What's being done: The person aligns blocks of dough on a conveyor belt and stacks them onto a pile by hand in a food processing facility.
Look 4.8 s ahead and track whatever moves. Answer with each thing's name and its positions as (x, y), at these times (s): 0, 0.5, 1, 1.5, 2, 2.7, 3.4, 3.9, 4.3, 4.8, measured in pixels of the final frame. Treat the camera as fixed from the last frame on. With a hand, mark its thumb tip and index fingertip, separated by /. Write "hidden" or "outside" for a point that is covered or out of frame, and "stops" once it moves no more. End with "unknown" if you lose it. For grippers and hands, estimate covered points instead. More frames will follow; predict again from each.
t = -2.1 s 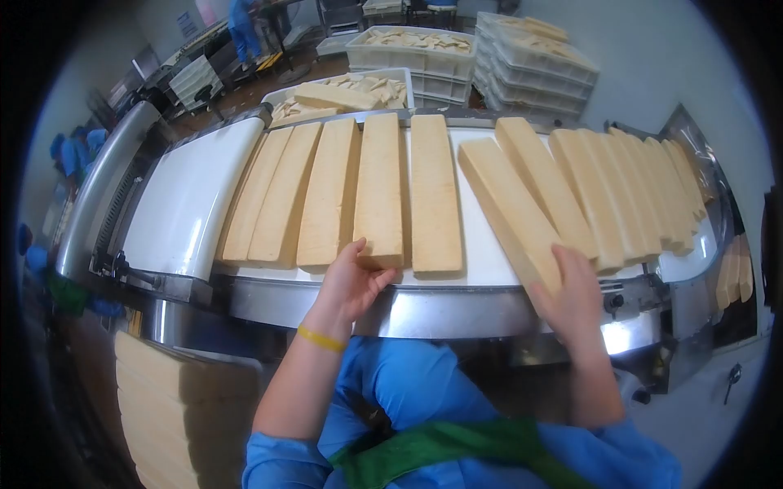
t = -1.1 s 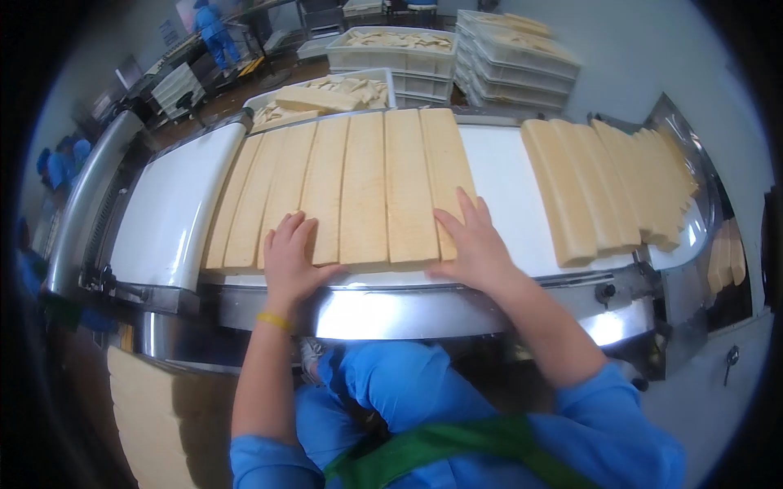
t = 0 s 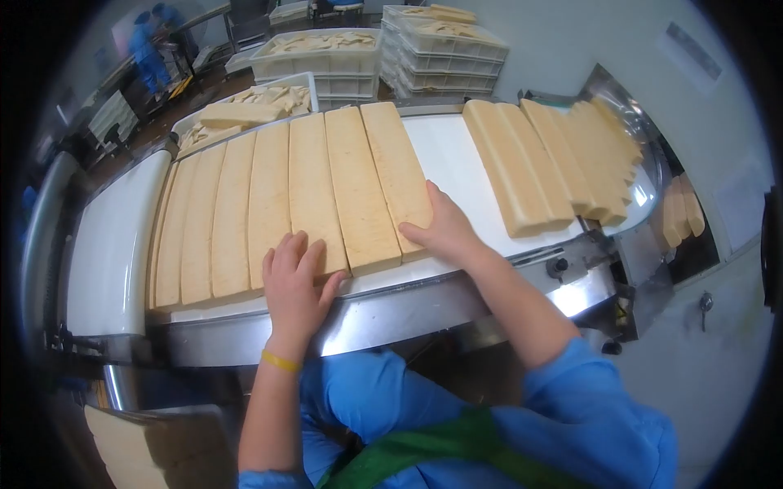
long dough block: (399, 177) (278, 204) stops
long dough block: (499, 169) (499, 169) (499, 169) (499, 169) (499, 169) (499, 169) (499, 169) (349, 187) (326, 193) (321, 214)
long dough block: (533, 165) (486, 169) (437, 182) (437, 182) (437, 182) (437, 182) (393, 173) (378, 185) stops
long dough block: (557, 156) (557, 156) (512, 169) (465, 172) (465, 172) (465, 172) (457, 169) (430, 178) stops
long dough block: hidden (553, 158) (553, 158) (530, 163) (488, 179) (488, 179) (478, 167) (464, 174) stops
long dough block: hidden hidden hidden (565, 165) (550, 161) (529, 170) (506, 161) (491, 167) stops
long dough block: hidden hidden hidden hidden hidden (565, 164) (565, 164) (539, 163) (531, 159) (383, 218)
left hand: (336, 276)/(318, 246) (337, 279)/(319, 251) (328, 280)/(309, 253) (320, 281)/(300, 254) (320, 282)/(301, 257) (349, 289)/(341, 262) (443, 248)/(434, 208) (362, 247)/(343, 215) (351, 245)/(332, 216) (327, 237)/(304, 212)
right hand: (406, 229)/(424, 188) (487, 212)/(503, 187) (512, 207)/(525, 185) (547, 197)/(552, 188) (552, 203)/(569, 185) (527, 211)/(541, 174) (526, 221)/(532, 183) (561, 211)/(559, 183) (546, 193)/(552, 170) (545, 202)/(551, 177)

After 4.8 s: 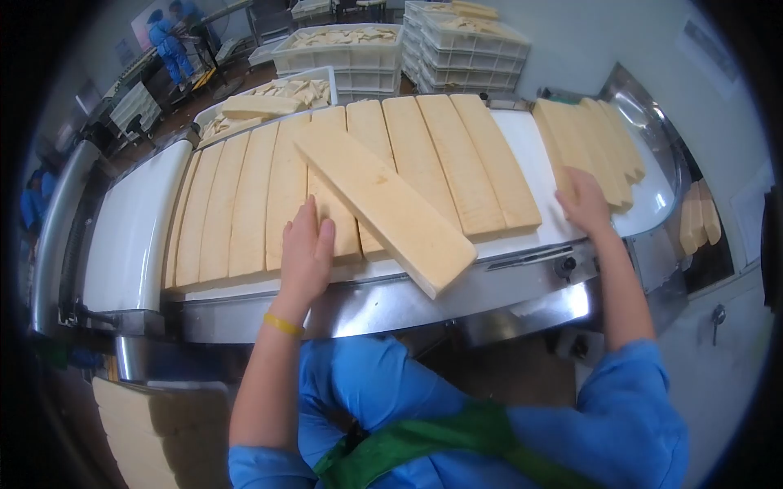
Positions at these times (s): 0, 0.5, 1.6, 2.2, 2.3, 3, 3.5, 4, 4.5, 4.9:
long dough block: (382, 205) (375, 208) (352, 211) (341, 213) (334, 213) (320, 215) (306, 218) (294, 221) (281, 227) (220, 274)
long dough block: (563, 149) (536, 150) (362, 185) (362, 185) (362, 185) (362, 185) (362, 185) (362, 185) (362, 185) (271, 236)
long dough block: hidden (571, 148) (439, 163) (418, 164) (418, 164) (418, 164) (418, 164) (418, 164) (418, 164) (265, 251)
long dough block: hidden hidden (574, 157) (466, 140) (449, 149) (436, 152) (436, 152) (436, 152) (436, 152) (428, 152)
long dough block: hidden hidden (567, 131) (567, 131) (567, 131) (554, 167) (455, 147) (455, 147) (455, 147) hidden
long dough block: hidden hidden (592, 132) (592, 132) (592, 132) (592, 132) (592, 132) (567, 156) (490, 154) (448, 164)
left hand: (334, 224)/(315, 199) (376, 218)/(350, 187) (333, 220)/(313, 188) (318, 223)/(302, 192) (314, 222)/(297, 192) (297, 224)/(283, 194) (283, 226)/(273, 197) (273, 228)/(264, 201) (265, 229)/(248, 203) (231, 241)/(240, 225)
right hand: (556, 199)/(563, 174) (546, 192)/(556, 174) (506, 197)/(504, 189) (512, 198)/(516, 171) (506, 178)/(505, 163) (560, 183)/(569, 176) (536, 160)/(546, 154) (593, 178)/(593, 179) (517, 165)/(518, 156) (435, 162)/(408, 173)

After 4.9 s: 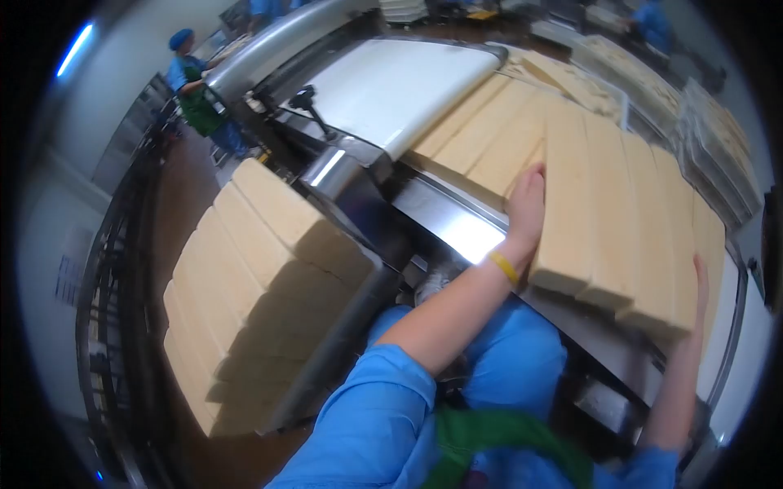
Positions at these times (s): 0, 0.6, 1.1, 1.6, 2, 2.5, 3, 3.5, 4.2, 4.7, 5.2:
long dough block: (564, 198) (305, 338) (167, 364) (155, 328) (167, 308) (159, 325) (172, 314) (174, 306) (172, 305) (170, 309) (158, 320)
long dough block: (607, 208) (376, 338) (168, 346) (156, 313) (177, 296) (164, 305) (178, 297) (184, 287) (187, 285) (182, 286) (169, 294)
long dough block: (645, 226) (389, 380) (199, 325) (172, 291) (201, 268) (184, 279) (198, 267) (203, 254) (206, 254) (198, 257) (184, 265)
long dough block: (677, 235) (596, 279) (333, 245) (278, 211) (251, 205) (254, 198) (251, 197) (247, 187) (255, 189) (253, 188) (248, 189)
left hand: (540, 174)/(548, 167) (321, 332)/(386, 318) (174, 368)/(191, 334) (232, 358)/(194, 341) (235, 340)/(204, 327) (249, 312)/(218, 299) (228, 332)/(191, 324) (207, 315)/(187, 309) (204, 320)/(187, 311) (206, 312)/(191, 303) (210, 319)/(189, 312)
right hand: (695, 253)/(675, 243) (622, 361)/(584, 307) (318, 228)/(293, 250) (309, 300)/(291, 229) unknown

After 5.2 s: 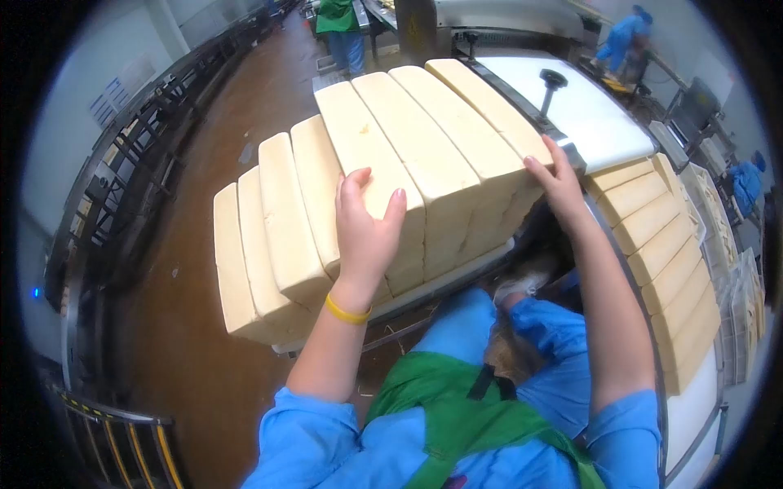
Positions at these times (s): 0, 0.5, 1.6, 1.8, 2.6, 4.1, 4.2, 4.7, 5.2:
left hand: (401, 195)/(370, 171) (484, 203)/(486, 184) (501, 120)/(488, 107) (496, 105)/(483, 98) (523, 289)/(526, 276) (489, 326)/(488, 307) stops
right hand: (526, 158)/(545, 138) (570, 252)/(574, 230) (555, 316)/(555, 308) (547, 311)/(549, 303) (534, 326)/(531, 322) (523, 330)/(525, 316) (522, 331)/(525, 316) (528, 329)/(532, 315) (527, 329)/(532, 315)

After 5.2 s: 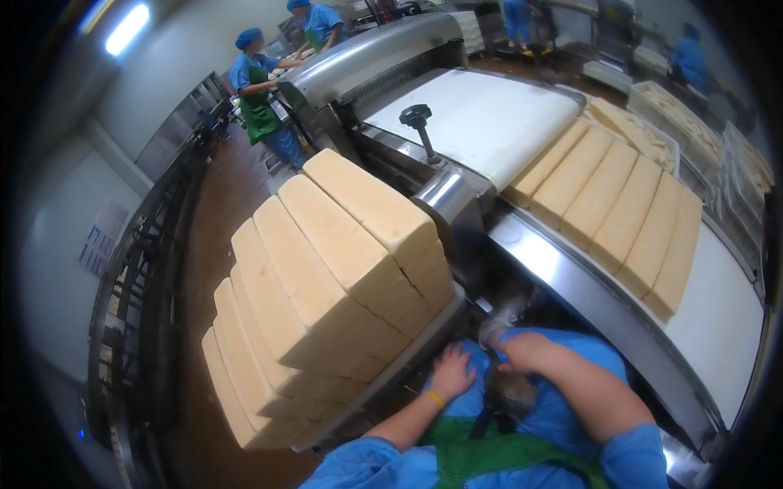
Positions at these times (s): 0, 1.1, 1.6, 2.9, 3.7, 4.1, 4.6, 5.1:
left hand: (474, 373)/(469, 355) (472, 374)/(467, 357) (472, 374)/(466, 357) (471, 377)/(466, 363) (504, 443)/(507, 438) (511, 451)/(510, 451) (522, 428)/(522, 427) (552, 408)/(561, 395)
right hand: (500, 371)/(504, 354) (504, 370)/(508, 351) (505, 370)/(510, 353) (570, 390)/(576, 367) (678, 402)/(691, 388) (686, 384)/(693, 376) (684, 374)/(694, 364) (681, 367)/(687, 366)

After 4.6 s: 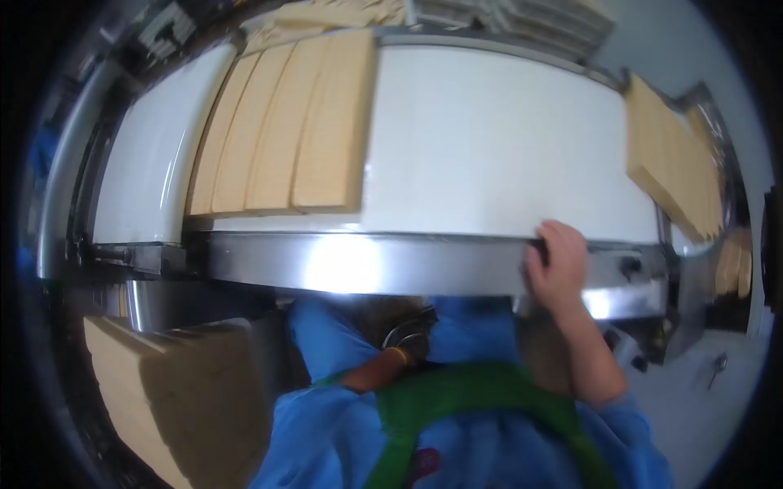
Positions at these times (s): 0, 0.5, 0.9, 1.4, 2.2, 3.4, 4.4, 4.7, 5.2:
long dough block: (648, 141) (648, 141) (648, 141) (652, 153) (496, 132) (465, 113) (434, 113) (395, 118) (272, 130)
long dough block: hidden (654, 154) (654, 154) (654, 154) (654, 154) (495, 120) (466, 119) (466, 119) (325, 124)
long dough block: hidden (668, 170) (668, 170) (668, 170) (668, 170) (563, 131) (520, 126) (520, 126) (375, 126)
long dough block: hidden hidden hidden hidden hidden (681, 179) (559, 131) (559, 131) (434, 122)
long dough block: hidden hidden hidden hidden hidden (682, 180) (606, 140) (574, 132) (486, 119)
left hand: (421, 359)/(423, 355) (402, 366)/(402, 347) (461, 346)/(465, 330) (503, 225)/(507, 210) (457, 188)/(453, 156) (472, 208)/(455, 154) (455, 208)/(435, 152) (421, 209)/(398, 155) (300, 208)/(280, 170)
right hand: (534, 249)/(543, 231) (525, 242)/(535, 234) (568, 192)/(575, 178) (636, 196)/(637, 185) (631, 190)/(638, 170) (661, 191)/(664, 185) (643, 176)/(635, 181) (570, 174)/(580, 141) (470, 165)/(494, 121)

